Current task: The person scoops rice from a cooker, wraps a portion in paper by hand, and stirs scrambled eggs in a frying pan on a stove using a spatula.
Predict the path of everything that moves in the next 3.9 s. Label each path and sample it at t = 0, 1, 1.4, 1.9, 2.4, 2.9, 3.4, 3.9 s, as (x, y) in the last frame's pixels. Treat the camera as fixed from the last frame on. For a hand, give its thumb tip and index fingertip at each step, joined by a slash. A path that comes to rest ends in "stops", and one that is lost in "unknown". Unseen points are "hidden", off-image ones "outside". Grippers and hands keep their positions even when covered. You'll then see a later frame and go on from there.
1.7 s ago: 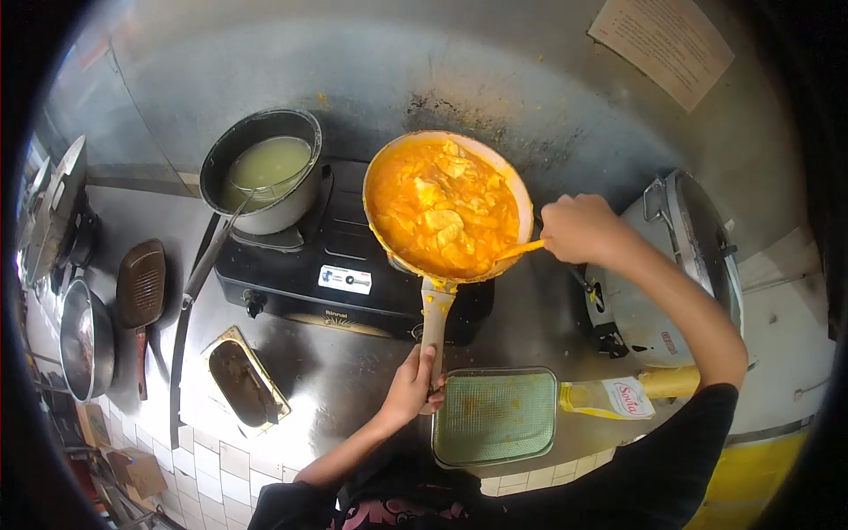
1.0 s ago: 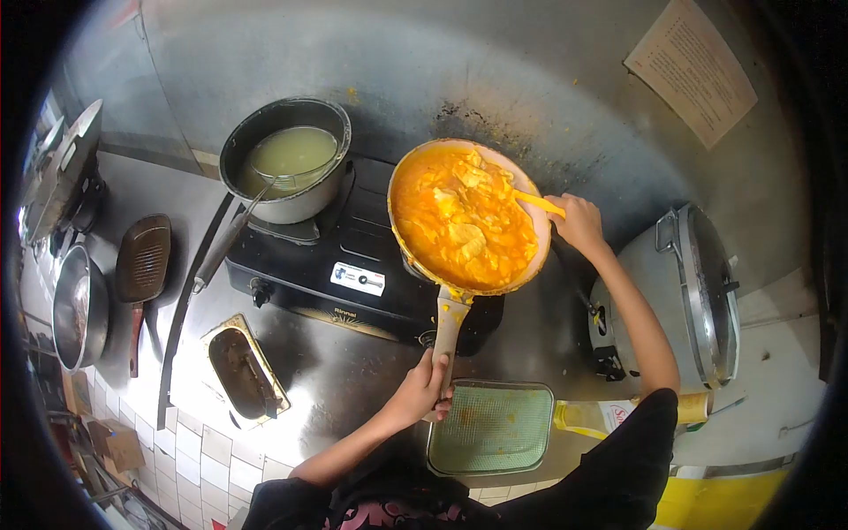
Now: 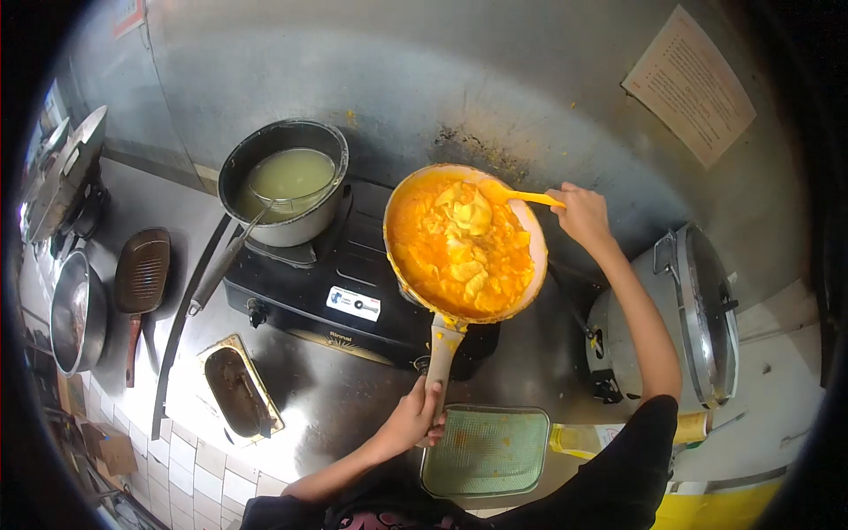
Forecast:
orange spatula: (525, 196) (526, 203) (492, 194) (453, 205) (525, 248) (474, 284) (504, 230) (481, 312)
right hand: (556, 208)/(549, 196) (570, 213)/(562, 200) (527, 208)/(526, 195) (501, 206)/(490, 194) (584, 246)/(570, 235) (517, 297)/(506, 282) (537, 242)/(533, 228) (507, 325)/(509, 319)

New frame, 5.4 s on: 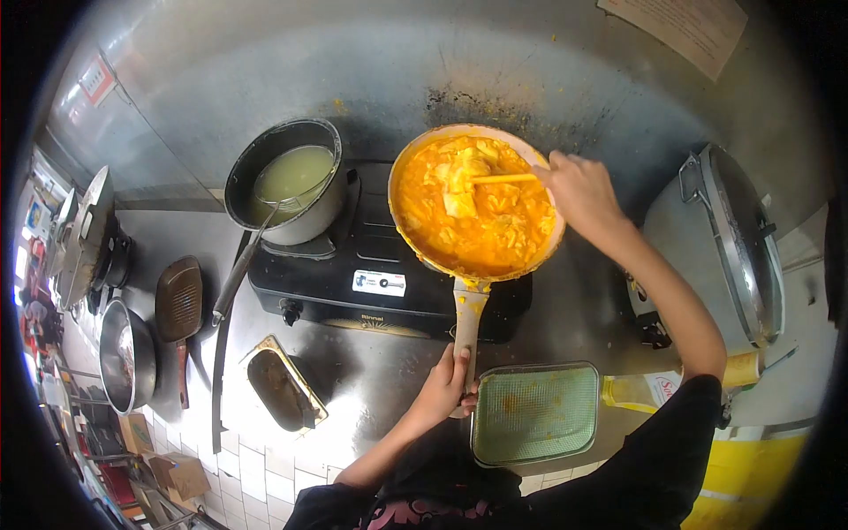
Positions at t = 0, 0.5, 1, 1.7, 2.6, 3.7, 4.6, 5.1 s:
orange spatula: (501, 179) (558, 169) (525, 204) (481, 221) (475, 190) (489, 196) (476, 200) (486, 184)
right hand: (555, 183)/(544, 172) (599, 170)/(594, 163) (566, 214)/(560, 213) (532, 228)/(526, 225) (514, 190)/(516, 183) (537, 200)/(537, 192) (517, 210)/(522, 199) (535, 185)/(540, 186)

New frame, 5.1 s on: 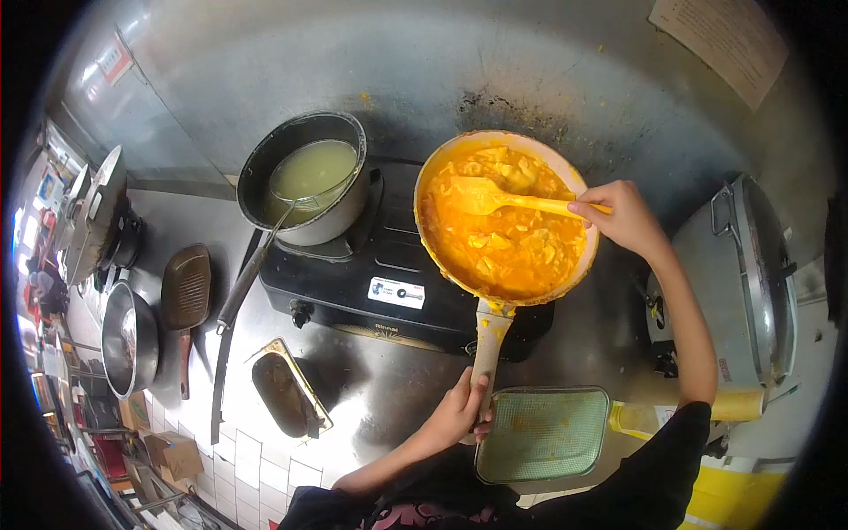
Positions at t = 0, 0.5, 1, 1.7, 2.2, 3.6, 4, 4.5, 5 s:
orange spatula: (522, 201) (504, 216) (503, 215) (514, 211) (542, 223) (546, 442) stops
metal tongs: (303, 403) (303, 403) (303, 403) (303, 403) (303, 403) (303, 403) (303, 403) (374, 350) (521, 227)
left hand: (487, 376)/(493, 382) (487, 377)/(493, 381) (486, 376)/(492, 380) (488, 378)/(491, 386) (427, 411)/(450, 407) (415, 458)/(427, 455) (387, 480)/(395, 480) (377, 464)/(384, 463) (451, 400)/(470, 402)
right hand: (575, 209)/(578, 209) (549, 211)/(549, 218) (550, 211)/(551, 216) (569, 221)/(573, 213) (581, 259)/(584, 247) (577, 467)/(579, 463) (306, 447)/(314, 435) (282, 396)/(281, 388) (545, 271)/(565, 267)

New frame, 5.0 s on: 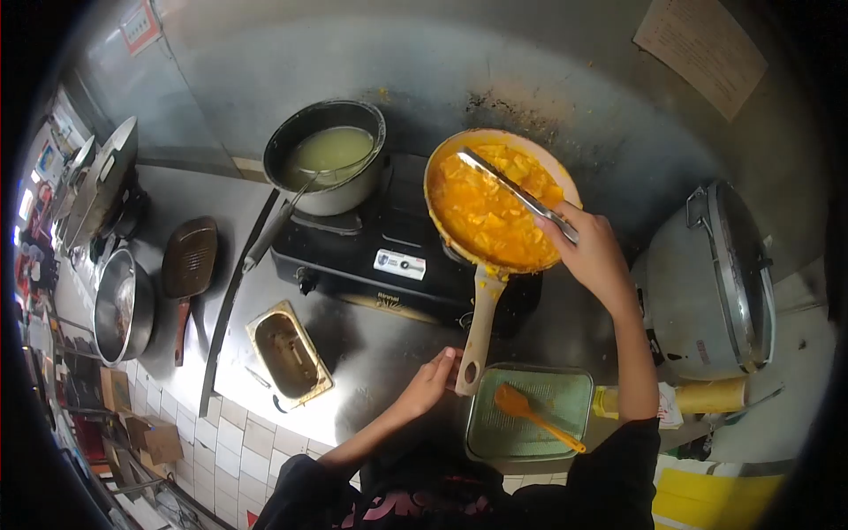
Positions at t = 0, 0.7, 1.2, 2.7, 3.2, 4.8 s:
metal tongs: (517, 195) (479, 188) (509, 180) (557, 290) (573, 276) (690, 490)
left hand: (452, 351)/(467, 360) (466, 335)/(473, 341) (466, 336)/(473, 343) (468, 363)/(480, 364) (434, 375)/(453, 377) (597, 499)/(587, 494)
right hand: (536, 224)/(552, 226) (498, 200)/(505, 199) (530, 202)/(539, 202) (578, 315)/(588, 309) (592, 302)/(597, 295) (661, 506)/(659, 503)

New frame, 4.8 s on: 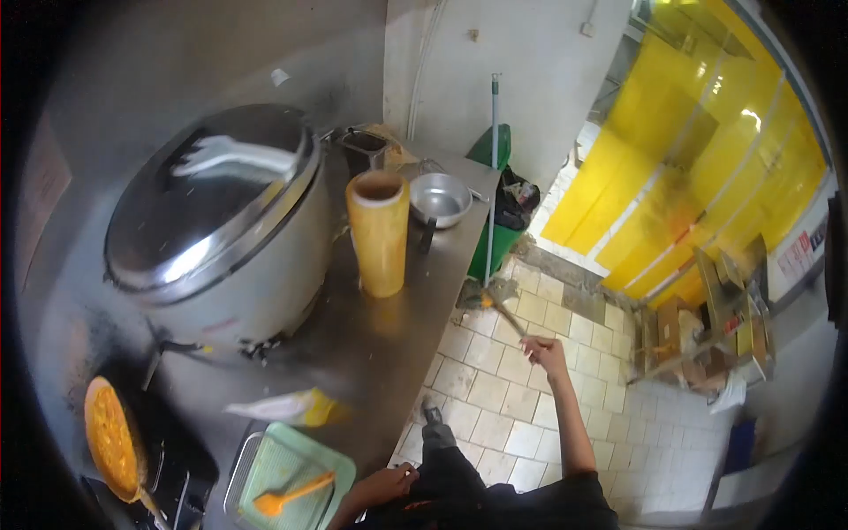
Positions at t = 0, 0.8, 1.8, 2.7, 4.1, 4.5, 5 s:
orange spatula: (292, 496) (292, 496) (292, 496) (114, 460) (125, 470) (121, 455) (80, 409)
metal tongs: (507, 317) (549, 198) (283, 529) (285, 522) stops
left hand: (413, 479)/(410, 477) (446, 353)/(438, 361) outside outside stops
right hand: (528, 341)/(522, 342) (548, 213)/(549, 209) (294, 527)/(286, 515) (102, 475)/(99, 462) (109, 476)/(107, 468) (116, 467)/(113, 457) (69, 419)/(72, 410)

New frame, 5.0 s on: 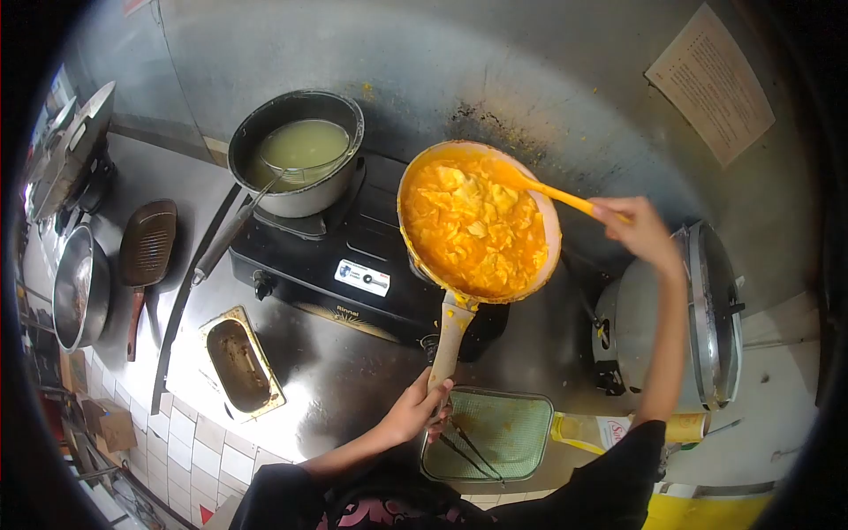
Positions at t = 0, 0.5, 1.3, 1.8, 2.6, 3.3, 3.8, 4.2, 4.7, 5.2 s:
orange spatula: (556, 195) (514, 273) (544, 279) (514, 216) (547, 223) (574, 214) (496, 174) (483, 227) (562, 223) (520, 204)
left hand: (452, 382)/(452, 385) (454, 382)/(452, 383) (452, 384)/(451, 385) (453, 383)/(450, 384) (454, 382)/(450, 384) (456, 365)/(458, 368) stops
right hand: (594, 212)/(589, 208) (535, 285)/(539, 282) (585, 257)/(582, 256) (548, 231)/(543, 218) (569, 242)/(569, 232) (599, 234)/(600, 223) (526, 188)/(523, 170) (545, 212)/(533, 201) (586, 233)/(594, 234) (540, 217)/(541, 205)

